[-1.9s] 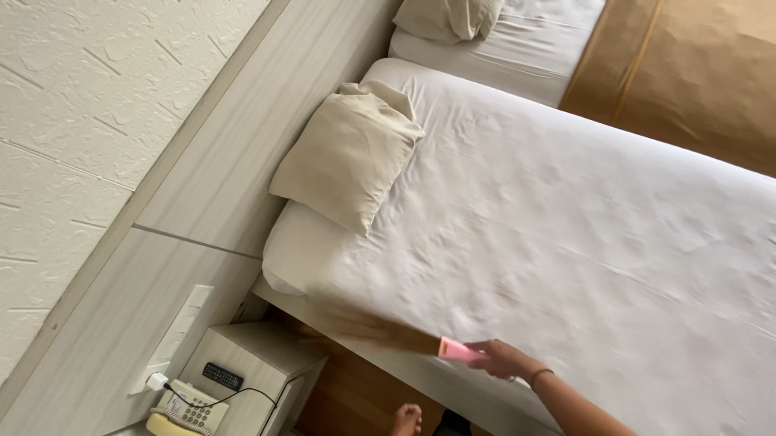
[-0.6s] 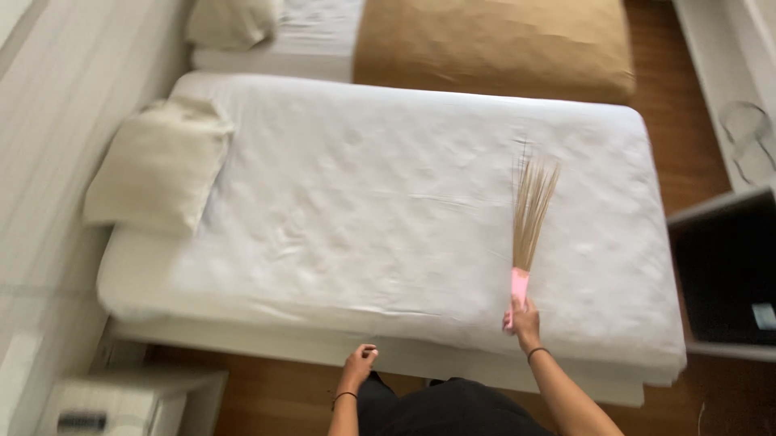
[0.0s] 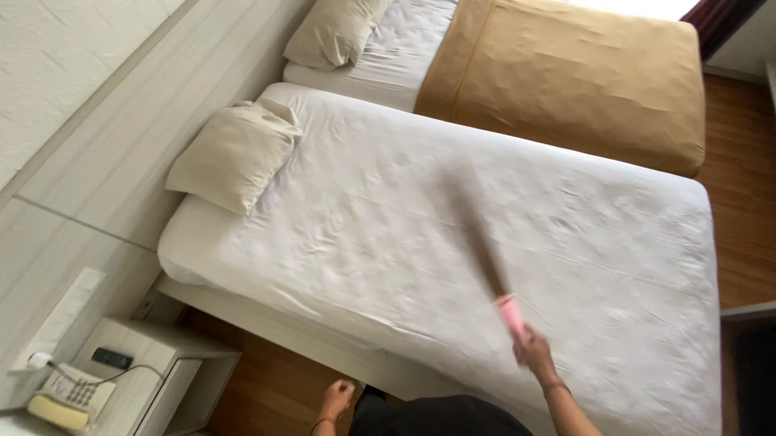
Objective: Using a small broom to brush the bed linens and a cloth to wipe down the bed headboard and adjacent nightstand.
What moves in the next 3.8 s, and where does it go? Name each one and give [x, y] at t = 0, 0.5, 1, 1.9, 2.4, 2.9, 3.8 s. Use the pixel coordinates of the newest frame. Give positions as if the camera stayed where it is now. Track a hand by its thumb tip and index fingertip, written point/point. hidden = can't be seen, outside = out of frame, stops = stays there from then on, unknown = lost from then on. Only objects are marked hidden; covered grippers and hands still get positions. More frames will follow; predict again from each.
small stick broom with pink handle: [485, 260] [380, 348] [459, 253] [436, 330] [526, 346] [541, 348] [643, 268]
left hand: [353, 386]/[356, 389] [327, 343]/[330, 342] [339, 350]/[342, 348] [362, 386]/[359, 385] [390, 435]/[391, 429] outside outside
right hand: [513, 328]/[517, 322] [435, 348]/[432, 345] [466, 308]/[466, 318] [481, 398]/[480, 392] [537, 411]/[532, 420] [608, 410]/[601, 395] [653, 338]/[648, 346]

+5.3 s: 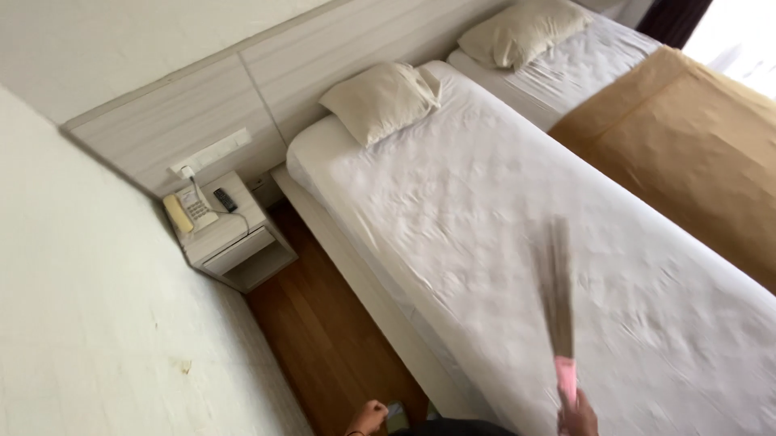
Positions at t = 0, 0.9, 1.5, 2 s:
small stick broom with pink handle: [560, 321] [533, 281] [546, 340] [471, 295]
left hand: [387, 412]/[386, 417] [378, 316]/[376, 320] [342, 298]/[340, 300] [333, 319]/[331, 323]
right hand: [562, 395]/[566, 390] [503, 323]/[503, 330] [486, 347]/[492, 349] [490, 362]/[497, 361]

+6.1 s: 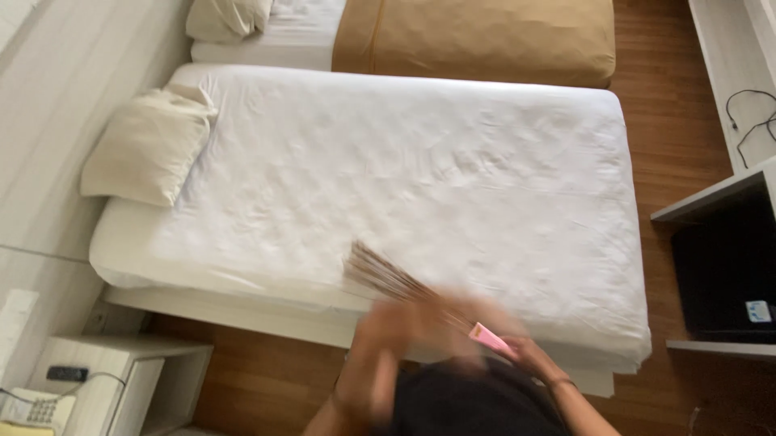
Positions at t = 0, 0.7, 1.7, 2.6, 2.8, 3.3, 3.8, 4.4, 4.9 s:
small stick broom with pink handle: [427, 300] [449, 308] [511, 212] [471, 273] [417, 331] [557, 283] [580, 330] [710, 370] [553, 307]
left hand: [414, 360]/[417, 353] [386, 334]/[383, 334] [379, 355]/[379, 357] [407, 362]/[404, 360] [403, 362]/[401, 358] [381, 356]/[379, 355] [396, 367]/[394, 367] [496, 399]/[487, 397] [493, 373]/[489, 378]
right hand: [487, 348]/[493, 347] [521, 346]/[518, 343] [513, 274]/[514, 269] [511, 333]/[517, 319] [493, 358]/[490, 344] [542, 344]/[539, 347] [574, 394]/[575, 390] [716, 434]/outside [641, 382]/[633, 365]

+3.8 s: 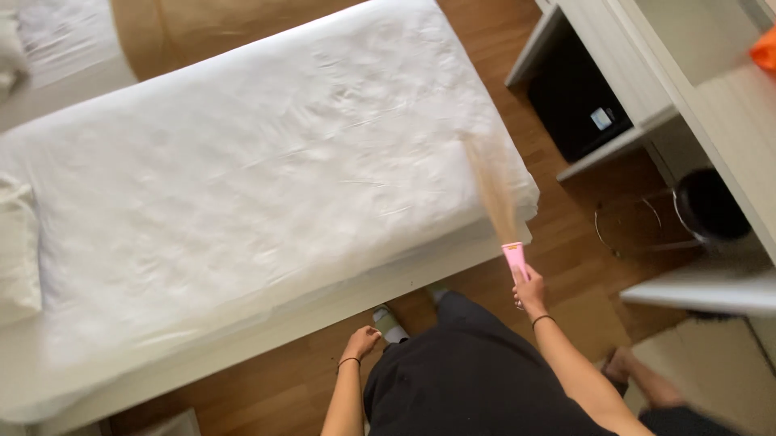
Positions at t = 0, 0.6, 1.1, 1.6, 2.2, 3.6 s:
small stick broom with pink handle: [503, 218] [584, 202] [459, 223] [510, 168] [586, 129] [639, 81]
grey cleaning cloth: hidden hidden hidden outside outside [767, 141]
left hand: [380, 332]/[379, 333] [469, 307]/[462, 310] [458, 289]/[457, 295] [443, 280]/[442, 285] [591, 202]/[584, 202] [585, 122]/[581, 127]
right hand: [517, 265]/[518, 262] [618, 236]/[611, 247] [556, 229]/[546, 220] [570, 192]/[566, 189] [694, 144]/[690, 146] [705, 166]/[718, 153]

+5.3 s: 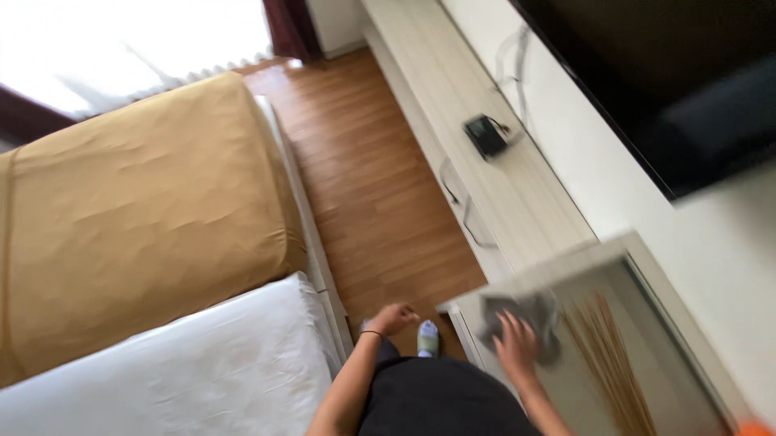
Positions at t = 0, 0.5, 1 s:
grey cleaning cloth: [521, 323] [446, 270] [396, 234]
left hand: [412, 319]/[410, 314] [331, 289]/[332, 292] [277, 236]/[280, 239]

